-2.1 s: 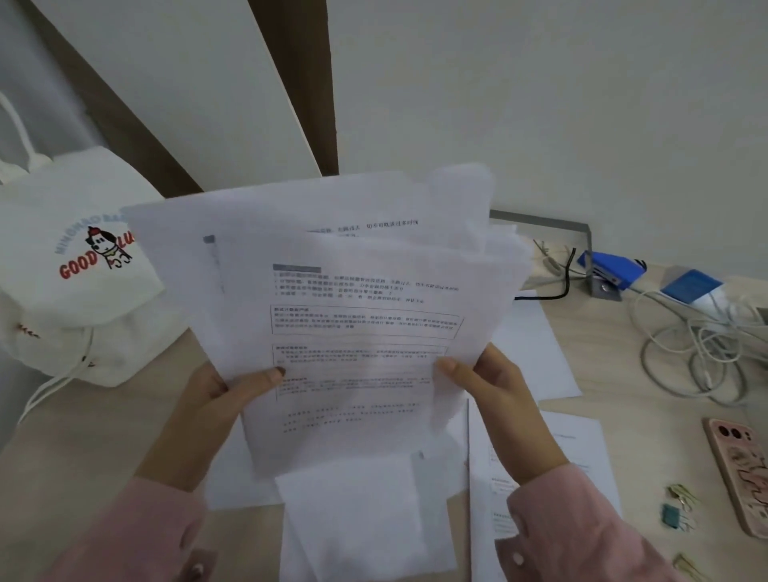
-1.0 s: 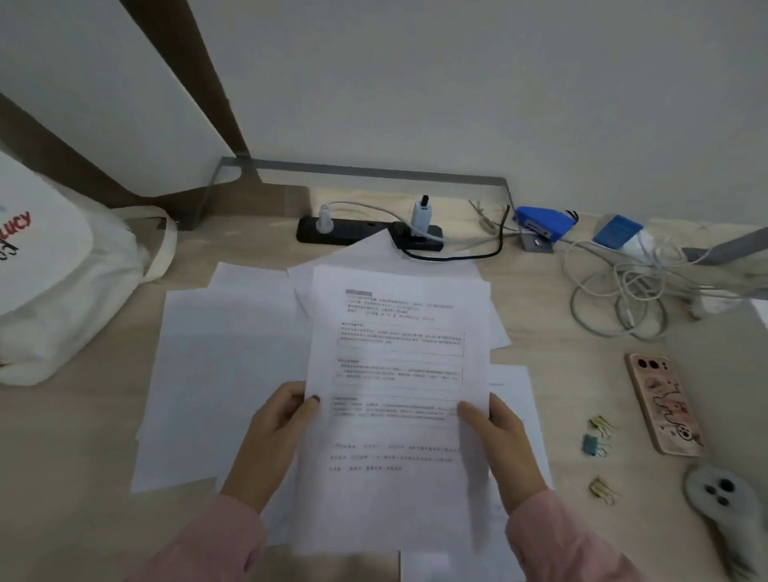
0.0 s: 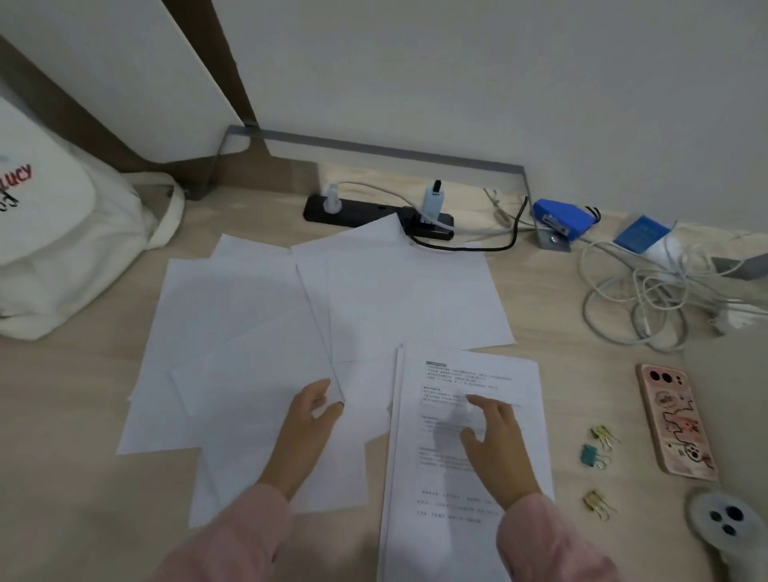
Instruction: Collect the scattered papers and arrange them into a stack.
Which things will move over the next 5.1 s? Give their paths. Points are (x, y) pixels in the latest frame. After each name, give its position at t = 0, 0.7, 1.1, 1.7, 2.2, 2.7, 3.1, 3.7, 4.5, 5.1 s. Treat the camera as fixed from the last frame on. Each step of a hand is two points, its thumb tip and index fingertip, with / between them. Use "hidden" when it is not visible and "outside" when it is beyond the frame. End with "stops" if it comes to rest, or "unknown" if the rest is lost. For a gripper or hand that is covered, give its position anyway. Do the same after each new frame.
printed text sheet: (324, 312) (350, 323) (296, 304) (221, 320) (275, 352) (250, 353) (243, 367) (222, 287) (244, 396) (124, 311)
printed text sheet: (414, 294) (402, 288) (332, 261) (299, 414) (355, 441) (421, 282) (373, 267) (278, 345) (278, 314) (224, 283)
left hand: (340, 403)/(333, 377) (340, 335)/(341, 347) (265, 307)/(278, 312) (192, 245)/(195, 201) (222, 284)/(223, 301) (173, 305)/(191, 313) (177, 338)/(193, 338) (196, 333)/(209, 333) (154, 347)/(188, 349) (186, 331)/(199, 308)
right hand: (464, 432)/(464, 398) (392, 413)/(420, 388) (361, 394)/(408, 347) (300, 306)/(293, 319) (376, 372)/(370, 368) (460, 304)/(445, 295) (419, 329)/(410, 318) (291, 410)/(299, 411) (333, 376)/(336, 372) (285, 388)/(290, 395)

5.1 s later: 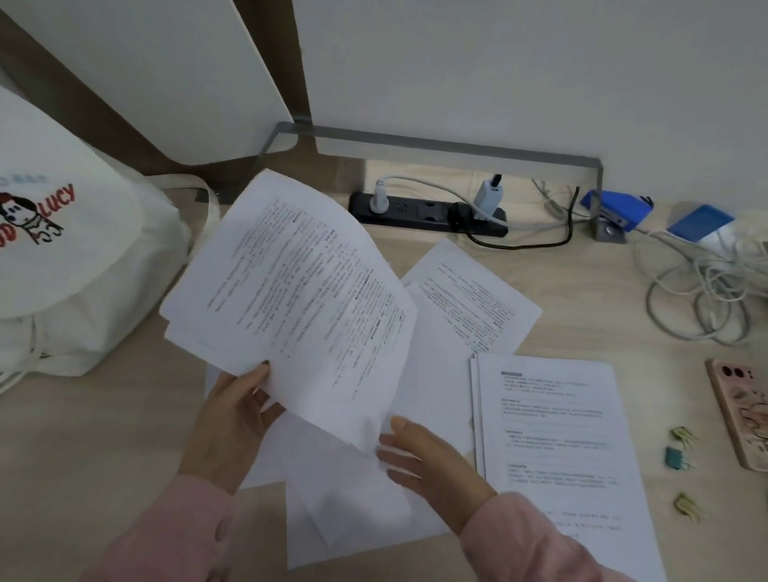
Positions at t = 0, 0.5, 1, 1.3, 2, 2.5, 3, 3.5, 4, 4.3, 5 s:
printed text sheet: (198, 346) (336, 430) hidden hidden hidden hidden hidden hidden hidden hidden hidden
printed text sheet: (300, 306) (359, 340) (326, 425) (275, 426) (271, 432) (270, 422) (278, 425) (216, 358) (175, 367) hidden hidden
printed sheet with text boxes: (432, 372) (432, 372) (432, 372) (432, 372) (355, 354) (323, 270) hidden (282, 399) (272, 413) (245, 430) (231, 439)
printed text sheet: (301, 262) (301, 262) (301, 262) (301, 262) (301, 262) (301, 262) (301, 262) (301, 262) (301, 262) (301, 262) (369, 310)
left hand: (267, 363)/(274, 334) (130, 367)/(131, 351) (309, 381)/(304, 366) (224, 398)/(219, 382) (206, 412)/(208, 400) (210, 410)/(216, 397) (255, 389)/(264, 376) (278, 393)/(279, 384) (237, 418)/(231, 400) (207, 430)/(208, 414) (203, 427)/(204, 407)
right hand: (388, 421)/(378, 420) (465, 369)/(458, 347) (426, 357)/(418, 355) (429, 374)/(429, 362) (436, 344)/(459, 325) (459, 237)/(461, 235) (403, 406)/(385, 404) (390, 460)/(371, 460) (427, 395)/(419, 374) (402, 393)/(402, 377) (446, 311)/(437, 308)

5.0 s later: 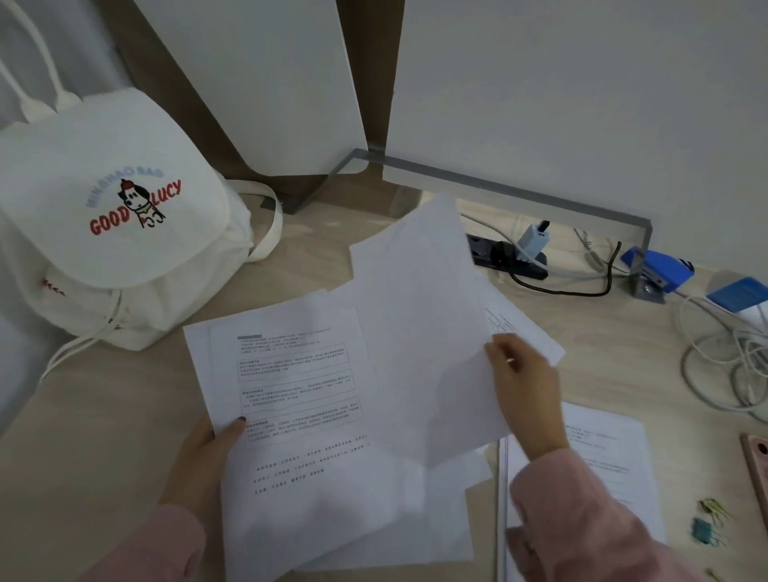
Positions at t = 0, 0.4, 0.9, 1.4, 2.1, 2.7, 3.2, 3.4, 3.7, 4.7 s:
printed sheet with text boxes: (306, 426) (305, 420) (281, 441) (277, 439) (275, 449) (279, 447) (233, 365) (246, 408) (246, 395) (185, 379)
printed text sheet: (426, 330) (389, 253) (371, 352) (388, 364) (388, 364) (336, 309) (306, 478) (346, 453) (342, 454) (416, 404)
printed text sheet: (298, 292) (298, 292) (298, 292) (431, 296) (418, 372) (412, 360) (331, 424) (354, 420) (343, 415) (289, 423)
left hand: (246, 417)/(246, 399) (243, 410)/(244, 398) (224, 447)/(224, 433) (209, 433)/(217, 417) (208, 449)/(217, 434) (206, 447)/(214, 430) (208, 428)/(215, 416) (224, 430)/(233, 423) (227, 441)/(239, 428) (223, 435)/(226, 424)
right hand: (492, 342)/(482, 339) (438, 372)/(428, 364) (372, 407)/(385, 392) (491, 310)/(489, 315) (391, 459)/(397, 439) (408, 406)/(400, 388) (424, 389)/(416, 392) (434, 385)/(410, 379) (437, 392)/(432, 354) (471, 381)/(463, 363)

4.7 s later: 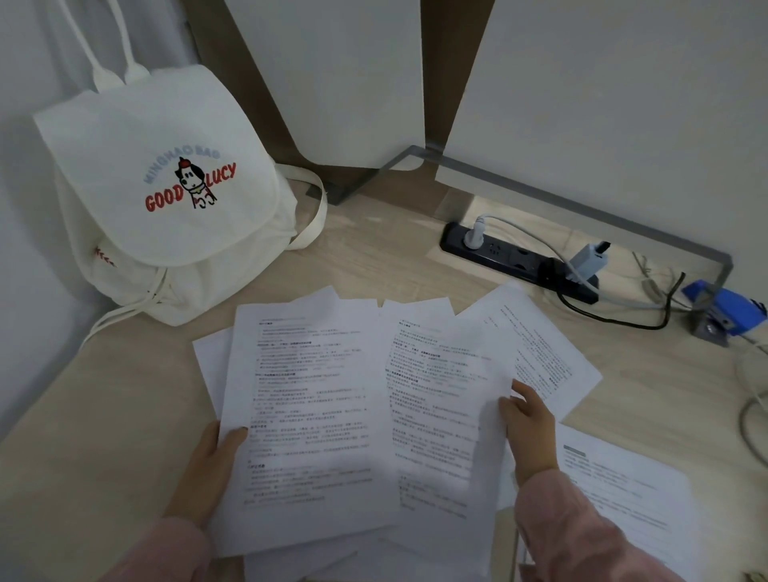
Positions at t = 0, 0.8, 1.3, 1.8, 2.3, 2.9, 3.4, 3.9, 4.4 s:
printed text sheet: (444, 420) (390, 377) hidden hidden hidden hidden hidden hidden hidden
printed text sheet: (312, 420) (321, 421) (358, 330) (399, 336) (427, 375) (469, 375) outside outside outside
left hand: (246, 422)/(250, 411) (282, 432)/(271, 383) (287, 375)/(304, 357) (325, 342)/(332, 327) (352, 379)/(367, 344) (394, 387)/(399, 362) (545, 514)/(558, 513) (544, 557)/(570, 564) (510, 524)/(503, 481)
right hand: (503, 403)/(497, 382) (390, 380)/(392, 358) (450, 365)/(440, 321) (485, 374)/(472, 326) (503, 398)/(503, 358) (533, 424)/(528, 403) outside outside outside/(685, 549)

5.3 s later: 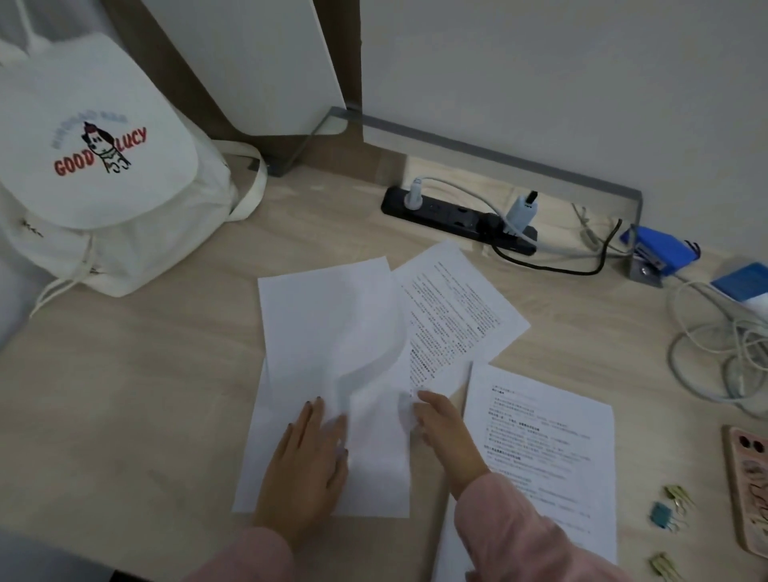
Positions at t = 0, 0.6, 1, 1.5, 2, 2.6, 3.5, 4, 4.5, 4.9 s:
printed sheet with text boxes: (336, 372) (360, 398) (420, 423) outside (556, 415) (348, 411) (229, 370) (241, 354) (203, 424) hidden
printed text sheet: (258, 450) (385, 452) (410, 430) (377, 353) (344, 275) (248, 376) (166, 311) (165, 312) hidden hidden
printed text sheet: (450, 318) (450, 318) (450, 318) (450, 318) (450, 318) (450, 318) (414, 334) (388, 289) (285, 358) (306, 376)
left hand: (341, 437)/(337, 426) (321, 437)/(346, 385) (376, 459)/(375, 410) (362, 183)/(385, 209) (351, 344)/(384, 336) (244, 328)/(282, 335) (179, 340)/(183, 334) (193, 334)/(199, 327) (200, 316)/(243, 333) (232, 350)/(241, 334)
right hand: (414, 399)/(409, 390) (418, 407)/(417, 358) (461, 386)/(428, 352) (557, 311)/(539, 314) (609, 313)/(573, 289) (427, 356)/(416, 347) (339, 402)/(382, 349) (381, 304)/(378, 304) (306, 299)/(309, 301) (377, 360)/(387, 348)

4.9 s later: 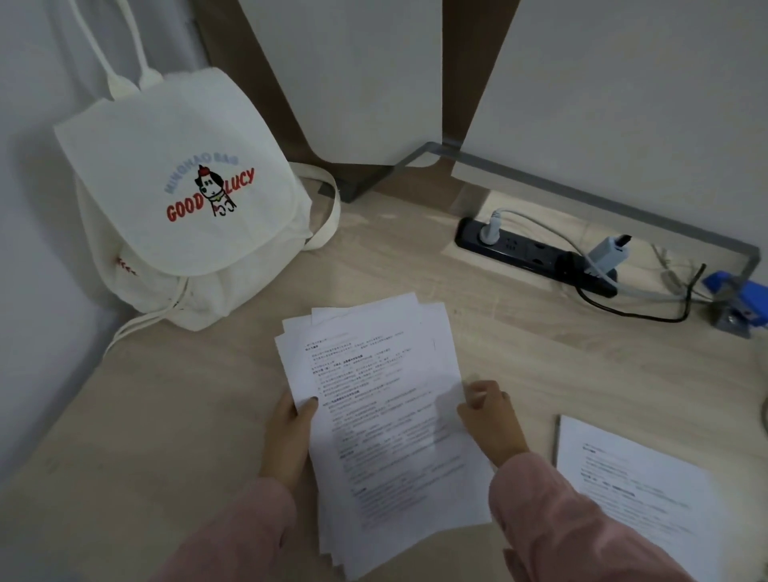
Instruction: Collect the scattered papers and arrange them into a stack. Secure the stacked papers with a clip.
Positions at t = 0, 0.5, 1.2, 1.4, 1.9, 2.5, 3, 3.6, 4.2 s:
thick stack of papers: hidden hidden hidden hidden hidden outside outside (691, 550) outside
printed text sheet: (390, 426) (401, 408) (457, 366) (465, 371) (520, 480) (610, 576) hidden hidden hidden
left hand: (319, 398)/(323, 378) (369, 388)/(379, 358) (404, 383)/(407, 357) (400, 393)/(414, 367) (500, 477)/(505, 472) outside/(598, 549) (539, 551)/(548, 541) (610, 544)/(610, 514) outside/(699, 542)
right hand: (461, 410)/(466, 395) (461, 417)/(470, 398) (535, 414)/(537, 387) (562, 423)/(564, 403) (633, 534)/(617, 533) outside outside/(658, 570) (756, 576)/(758, 546) outside/(739, 568)

